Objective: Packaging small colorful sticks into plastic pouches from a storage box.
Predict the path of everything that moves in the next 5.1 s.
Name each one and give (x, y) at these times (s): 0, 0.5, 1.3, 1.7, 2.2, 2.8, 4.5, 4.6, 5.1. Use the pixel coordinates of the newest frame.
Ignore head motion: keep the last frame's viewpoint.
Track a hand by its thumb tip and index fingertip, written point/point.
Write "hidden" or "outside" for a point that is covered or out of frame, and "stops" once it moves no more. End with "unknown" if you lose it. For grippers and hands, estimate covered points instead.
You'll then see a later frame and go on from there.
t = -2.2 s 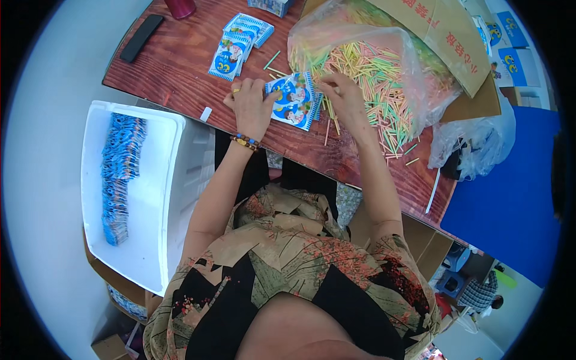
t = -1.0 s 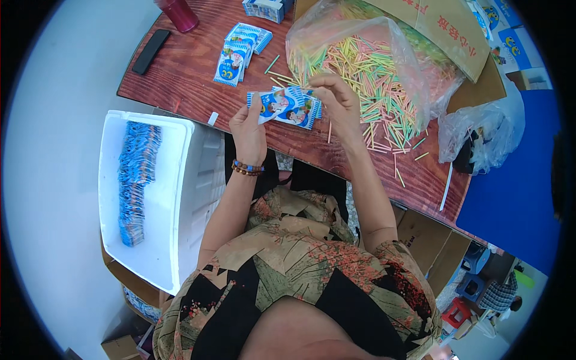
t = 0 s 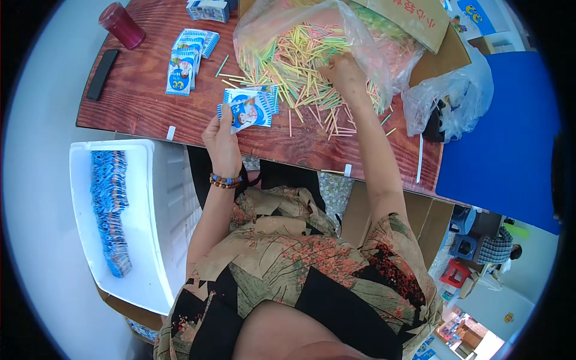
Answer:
blue and white plastic pouch: (243, 113) (238, 115) (240, 114) (242, 103) (242, 100) (239, 97) (235, 106) (228, 100) (212, 88)
bunch of colorful sticks: hidden hidden (325, 46) (310, 54) (291, 73) (252, 75) hidden hidden hidden
left hand: (220, 111)/(231, 109) (220, 110)/(230, 111) (221, 110)/(231, 110) (224, 100)/(238, 100) (223, 98)/(239, 96) (223, 97)/(237, 89) (216, 104)/(230, 97) (215, 104)/(227, 96) (199, 99)/(210, 85)
right hand: (320, 68)/(331, 64) (322, 62)/(330, 60) (315, 50)/(309, 52) (317, 44)/(296, 43) (286, 67)/(277, 59) (260, 74)/(252, 58) (251, 82)/(257, 85) (243, 84)/(244, 83) (233, 84)/(230, 73)

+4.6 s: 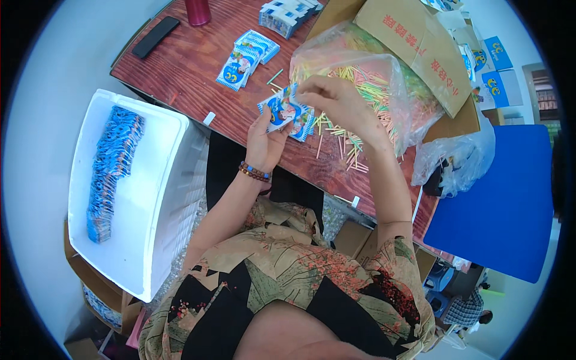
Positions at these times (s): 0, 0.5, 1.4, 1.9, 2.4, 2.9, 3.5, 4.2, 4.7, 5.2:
blue and white plastic pouch: (283, 108) (273, 92) (236, 75) stops
blue and white plastic pouch: hidden (275, 123) (275, 123) (286, 114) (298, 115) (306, 111) (313, 121) (334, 127) (313, 124) (301, 120)
left hand: (265, 108)/(278, 105) (255, 97)/(268, 90) (240, 95)/(229, 80) (280, 115)/(266, 106) (275, 113)/(259, 113) (281, 105)/(273, 91) (268, 113)/(271, 111) (274, 113)/(283, 117) (267, 119)/(276, 122) (261, 119)/(270, 122)
right hand: (305, 100)/(304, 99) (293, 96)/(292, 86) (251, 63)/(256, 61) (304, 124)/(314, 114) (299, 112)/(307, 107) (306, 104)/(303, 103) (297, 117)/(297, 122) (300, 139)/(297, 126) (352, 104)/(353, 100) (372, 100)/(370, 85)

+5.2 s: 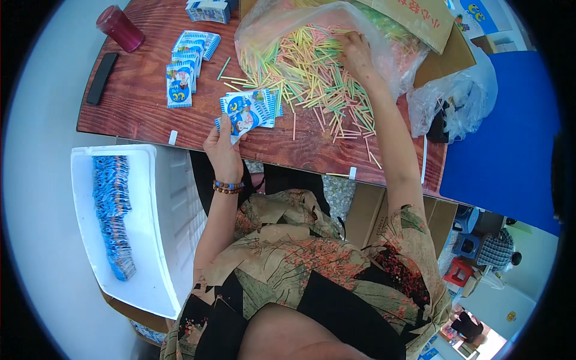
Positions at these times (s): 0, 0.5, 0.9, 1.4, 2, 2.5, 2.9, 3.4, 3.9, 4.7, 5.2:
blue and white plastic pouch: (240, 120) (245, 116) (243, 114) (249, 106) (250, 104) (250, 99) (239, 95) (222, 85) (186, 109) (179, 98) (179, 93)
bunch of colorful sticks: hidden hidden (345, 35) (310, 66) (309, 78) (287, 77) hidden hidden hidden hidden hidden
left hand: (223, 117)/(234, 117) (224, 115)/(235, 115) (225, 111)/(236, 112) (233, 101)/(245, 104) (231, 102)/(245, 102) (232, 97)/(246, 94) (222, 94)/(238, 91) (204, 101)/(213, 86) (183, 117)/(185, 106) (190, 120)/(177, 109) (230, 108)/(217, 100)
right hand: (345, 55)/(338, 39) (346, 47)/(343, 32) (334, 47)/(333, 46) (312, 56)/(300, 58) (301, 71)/(288, 67) (277, 73)/(264, 66) (250, 72)/(243, 56) (237, 79)/(229, 74) (192, 101)/(192, 102) (195, 75)/(200, 74) (265, 100)/(272, 85)

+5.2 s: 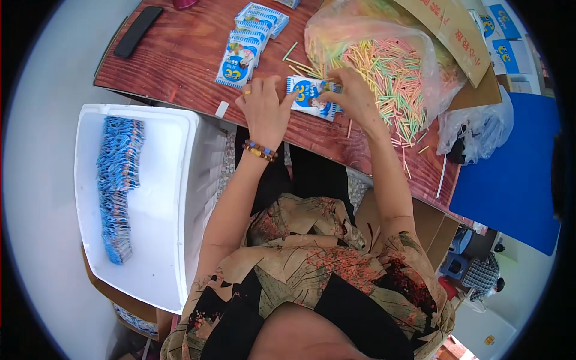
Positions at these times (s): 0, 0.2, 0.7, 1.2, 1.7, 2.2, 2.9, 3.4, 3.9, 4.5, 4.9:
blue and white plastic pouch: (312, 95) (312, 98) (315, 97) (313, 114) (313, 123) (321, 127) (329, 131) stops
left hand: (289, 93)/(277, 82) (294, 92)/(282, 90) (287, 90)/(280, 91) (290, 104)/(292, 101) (297, 119)/(297, 113) (295, 116)/(302, 115) (305, 123)/(312, 121) (307, 123)/(314, 122) (303, 123)/(310, 120) stops
right hand: (323, 93)/(331, 81) (320, 92)/(327, 91) (329, 80)/(333, 73) (325, 109)/(325, 107) (327, 113)/(325, 117) (339, 134)/(340, 119) (394, 86)/(396, 88) (385, 89)/(394, 86) (389, 85)/(393, 84) (385, 87)/(390, 80) (387, 91)/(390, 86)

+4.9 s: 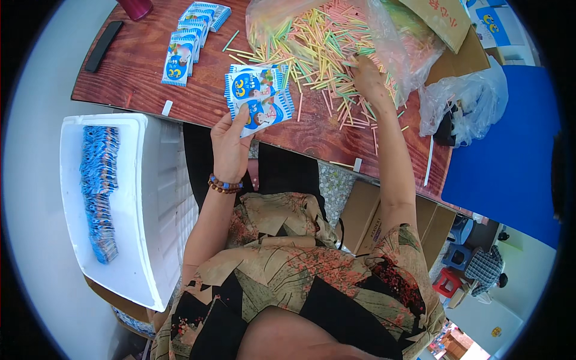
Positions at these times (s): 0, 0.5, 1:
bunch of colorful sticks: (353, 61) (359, 53) (335, 53)
right hand: (353, 69)/(357, 64) (357, 57)/(359, 59) (327, 54)/(327, 49)

